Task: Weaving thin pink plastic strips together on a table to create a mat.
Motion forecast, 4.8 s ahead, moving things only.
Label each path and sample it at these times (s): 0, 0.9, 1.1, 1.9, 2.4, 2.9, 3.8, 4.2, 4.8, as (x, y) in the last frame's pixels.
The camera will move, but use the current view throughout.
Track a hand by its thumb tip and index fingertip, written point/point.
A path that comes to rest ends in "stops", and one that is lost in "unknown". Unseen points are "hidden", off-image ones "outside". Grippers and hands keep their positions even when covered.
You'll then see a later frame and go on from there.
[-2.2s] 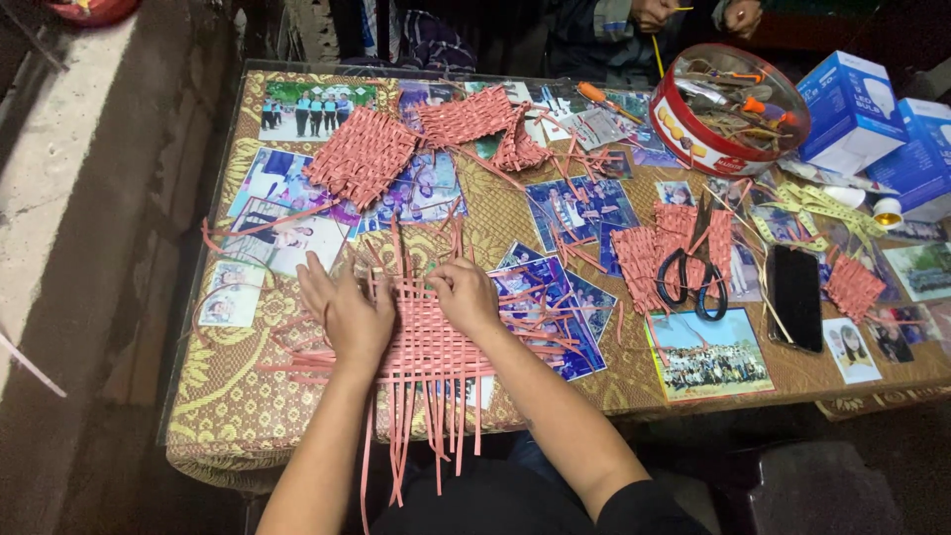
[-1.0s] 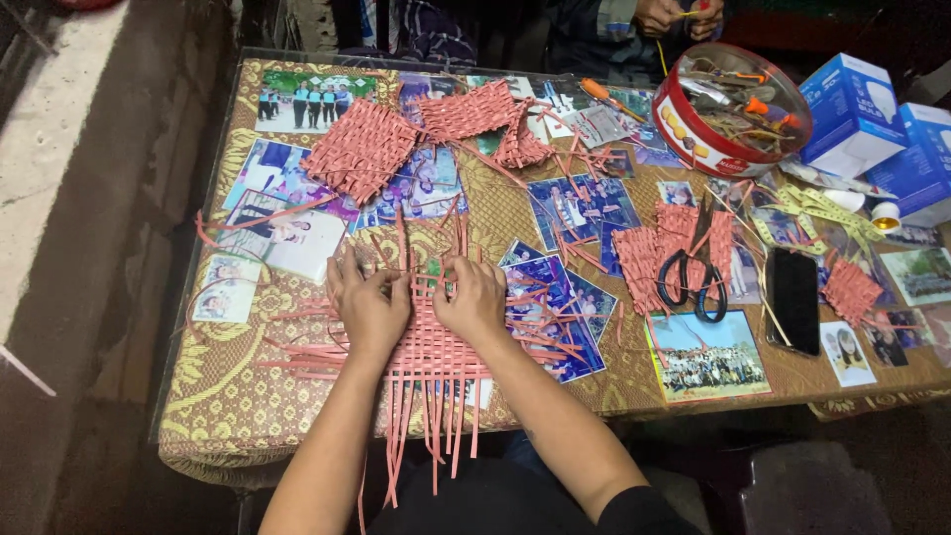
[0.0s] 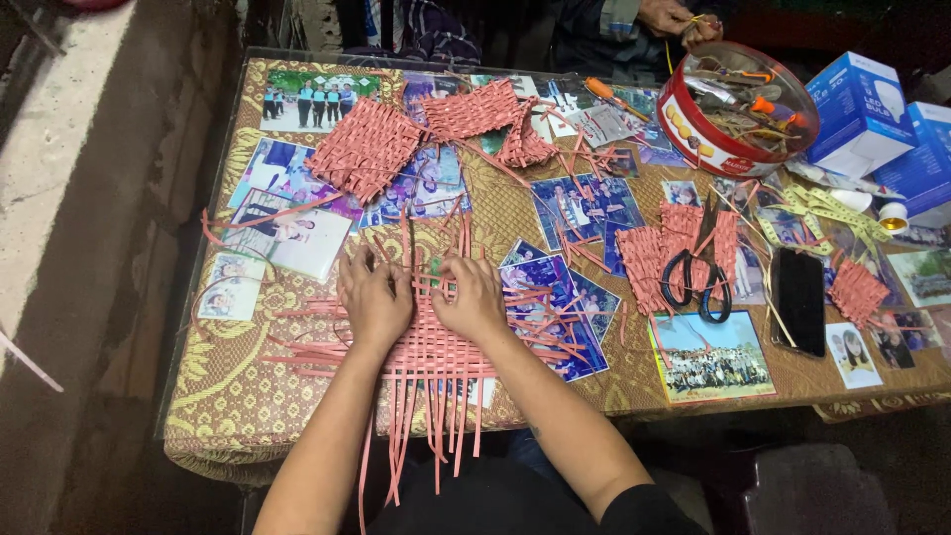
left hand: (410, 280)/(401, 285) (411, 276)/(401, 284) (403, 275)/(395, 283) (380, 282)/(381, 270) (415, 303)/(390, 279) (416, 302)/(395, 289) (391, 266)/(389, 259) (395, 256)/(390, 271) (378, 258)/(385, 274)
right hand: (436, 297)/(439, 271) (441, 292)/(442, 279) (443, 290)/(441, 275) (442, 287)/(445, 280) (443, 288)/(443, 281) (441, 284)/(441, 277) (417, 282)/(409, 275) (415, 282)/(408, 273) (411, 275)/(415, 277)

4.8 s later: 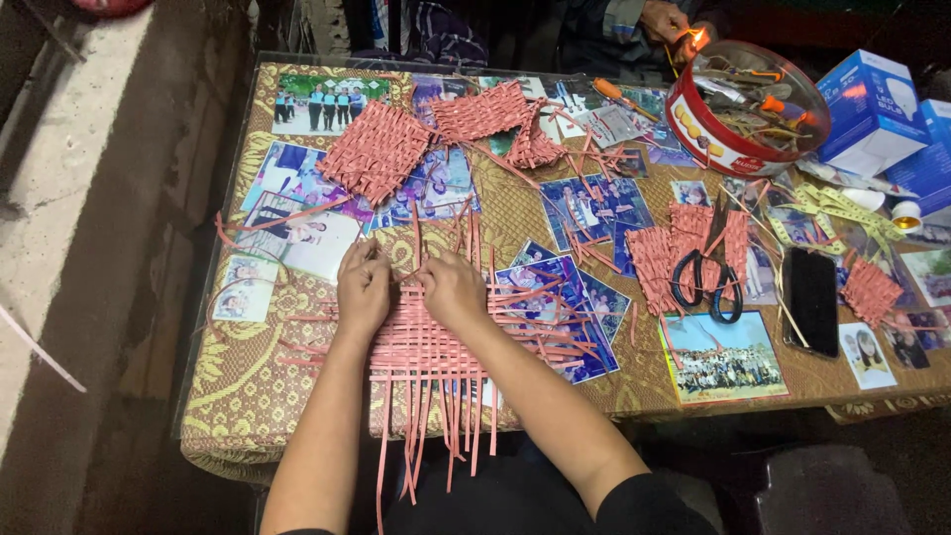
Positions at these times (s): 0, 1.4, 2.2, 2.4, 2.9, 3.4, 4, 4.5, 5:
unfinished pink woven mat with long loose ends: (423, 330) (432, 335) (446, 328) (450, 332) (466, 328) (464, 330) (462, 341) (454, 325) (456, 328)
left hand: (388, 261)/(395, 276) (409, 302)/(396, 285) (405, 300)/(405, 272) (411, 311)/(410, 273) (437, 290)/(429, 263) (436, 290)/(428, 275) (441, 293)/(428, 280) (426, 315)/(401, 295) (414, 286)/(401, 275)
right hand: (420, 278)/(424, 280) (408, 276)/(418, 280) (461, 285)/(456, 276) (476, 289)/(456, 281) (482, 290)/(463, 276) (467, 282)/(466, 269) (465, 281)/(467, 275) (451, 285)/(454, 276) (501, 268)/(502, 265)

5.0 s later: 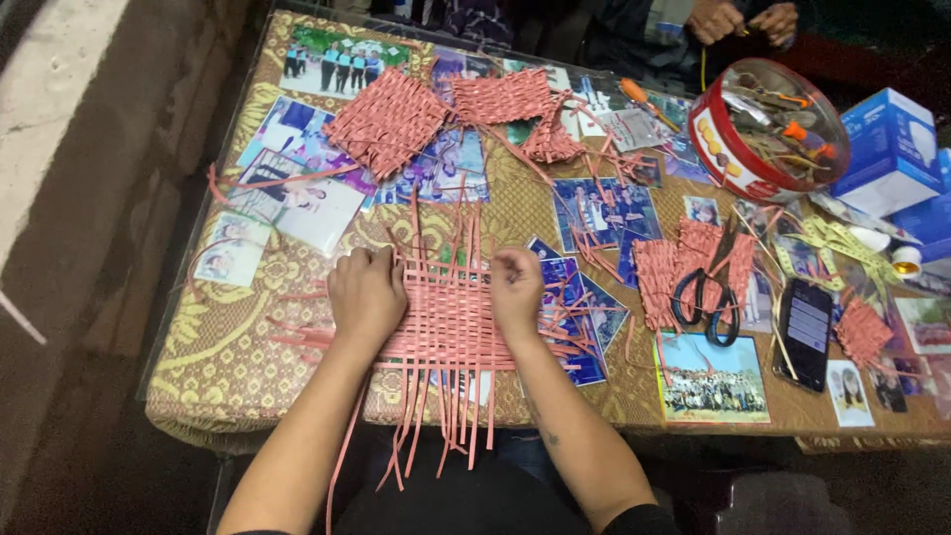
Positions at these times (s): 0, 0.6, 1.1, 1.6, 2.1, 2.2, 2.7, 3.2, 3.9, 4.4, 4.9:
unfinished pink woven mat with long loose ends: (440, 318) (434, 316) (448, 320) (465, 329) (449, 328) (449, 330) (450, 328) (452, 327) (452, 332) (434, 323) (437, 327)
left hand: (401, 269)/(389, 256) (390, 262)/(381, 271) (409, 268)/(404, 227) (466, 300)/(444, 266) (457, 303)/(439, 289) (457, 304)/(441, 289) (455, 297)/(438, 261) (455, 298)/(446, 274) (457, 299)/(445, 282) (429, 312)/(411, 285) (431, 305)/(418, 280)
right hand: (494, 262)/(495, 259) (471, 287)/(479, 272) (477, 287)/(477, 265) (473, 289)/(478, 271) (468, 289)/(472, 275) (468, 289)/(473, 275) (470, 289)/(475, 275) (471, 290)/(476, 275) (473, 288)/(479, 284) (452, 301)/(447, 292) (449, 301)/(451, 284)

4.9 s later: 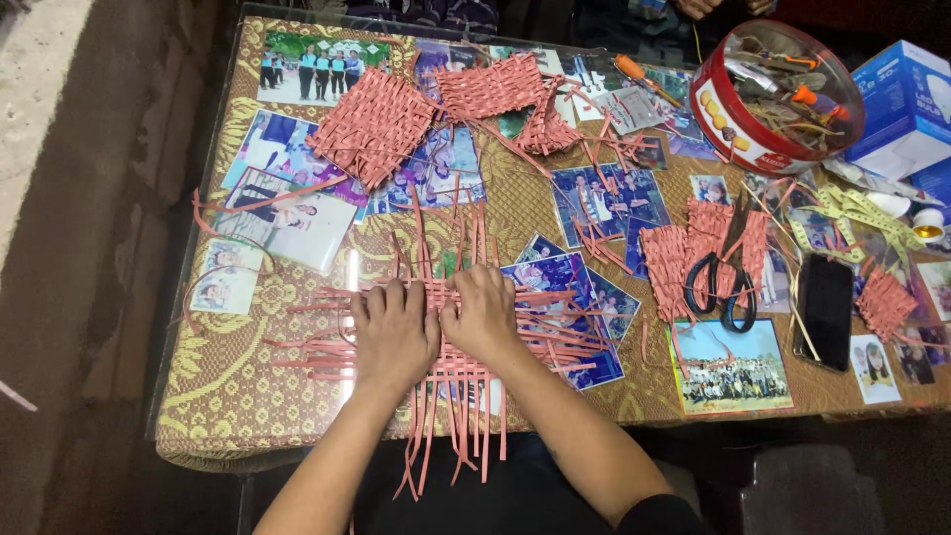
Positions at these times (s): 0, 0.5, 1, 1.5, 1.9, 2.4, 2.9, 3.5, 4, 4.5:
unfinished pink woven mat with long loose ends: (441, 334) (442, 331) (447, 333) (449, 332) (447, 329) (451, 322) (435, 307) (425, 309) (426, 293) (430, 307)
left hand: (434, 313)/(418, 288) (437, 310)/(419, 287) (449, 304)/(440, 273) (447, 306)/(437, 283) (449, 309)/(439, 281) (446, 390)/(450, 349) (372, 327)/(391, 310) (426, 276)/(409, 248) (436, 282)/(403, 244) (434, 279)/(407, 261)
right hand: (451, 306)/(452, 289) (447, 304)/(449, 279) (455, 301)/(449, 280) (457, 300)/(448, 280) (460, 296)/(450, 278) (503, 337)/(509, 299) (470, 437)/(476, 414) (418, 249)/(411, 239) (438, 249)/(438, 233) (444, 259)/(448, 247)

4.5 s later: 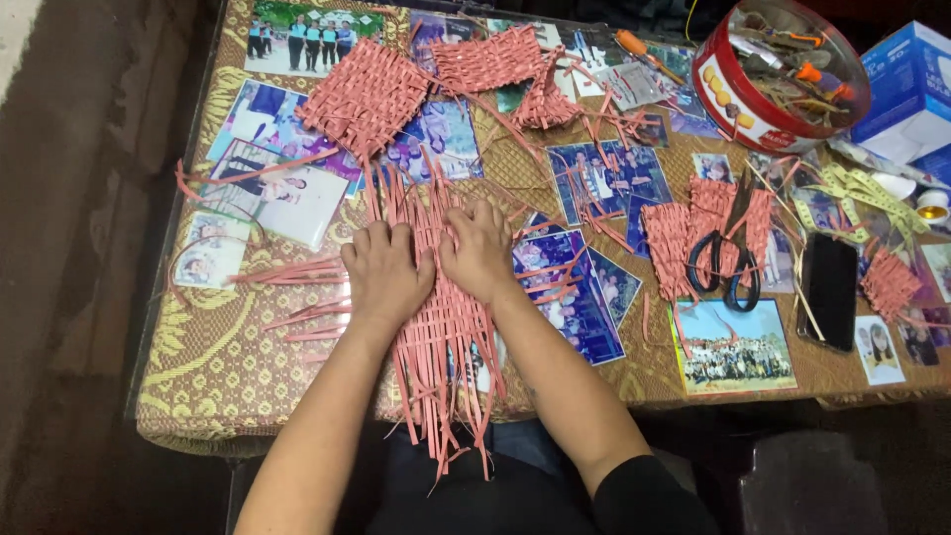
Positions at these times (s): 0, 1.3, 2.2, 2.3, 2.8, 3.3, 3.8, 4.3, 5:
unfinished pink woven mat with long loose ends: (429, 285) (438, 290) (444, 290) (443, 288) (446, 289) (450, 290) (456, 278) (451, 275) (454, 292)
left hand: (434, 256)/(406, 238) (432, 253)/(417, 249) (457, 266)/(432, 245) (458, 266)/(432, 242) (457, 268)/(435, 249) (461, 265)/(461, 243) (476, 252)/(471, 237) stops
right hand: (444, 236)/(448, 224) (482, 246)/(476, 231) (469, 265)/(480, 239) (469, 266)/(481, 240) (471, 268)/(482, 246) (474, 269)/(482, 245) (495, 224)/(489, 217) (475, 209)/(470, 183) (463, 205)/(466, 197)

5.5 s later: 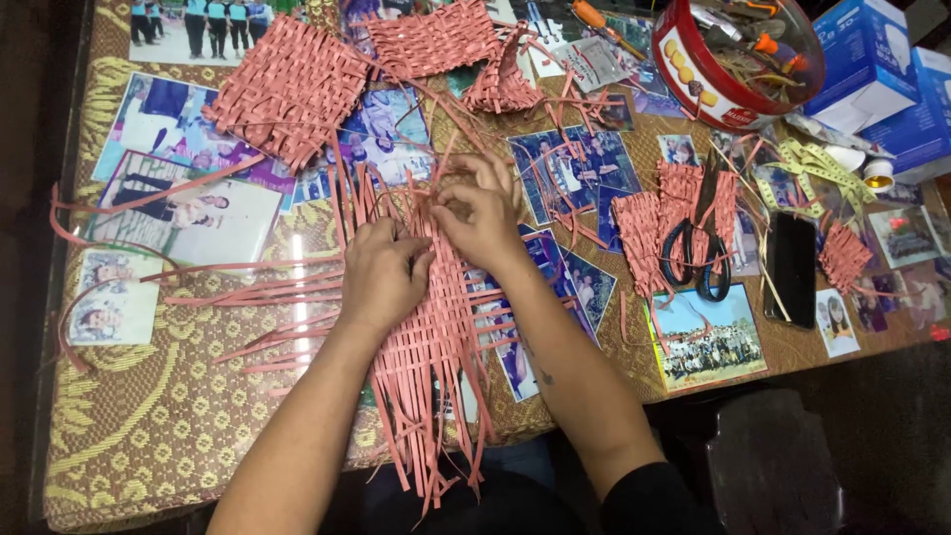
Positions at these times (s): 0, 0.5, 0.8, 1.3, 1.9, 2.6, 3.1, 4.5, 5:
unfinished pink woven mat with long loose ends: (421, 297) (419, 297) (419, 301) (414, 290) (423, 297) (415, 318) (470, 332) (443, 315) (456, 320)
single thin pink plastic strip: hidden hidden hidden hidden hidden hidden hidden (532, 283) (669, 242)
left hand: (432, 259)/(429, 250) (428, 257)/(427, 248) (428, 262)/(426, 246) (430, 254)/(432, 242) (378, 328)/(382, 313) (429, 416)/(403, 392) (528, 433)/(508, 362) (481, 373)/(464, 321) (489, 417)/(465, 357)
right hand: (434, 211)/(438, 204) (432, 221)/(437, 222) (445, 240)/(448, 236) (514, 190)/(517, 169) (548, 361)/(544, 349) (502, 346)/(497, 340) (636, 322)/(620, 261) (552, 323)/(540, 287) (681, 319)/(684, 308)

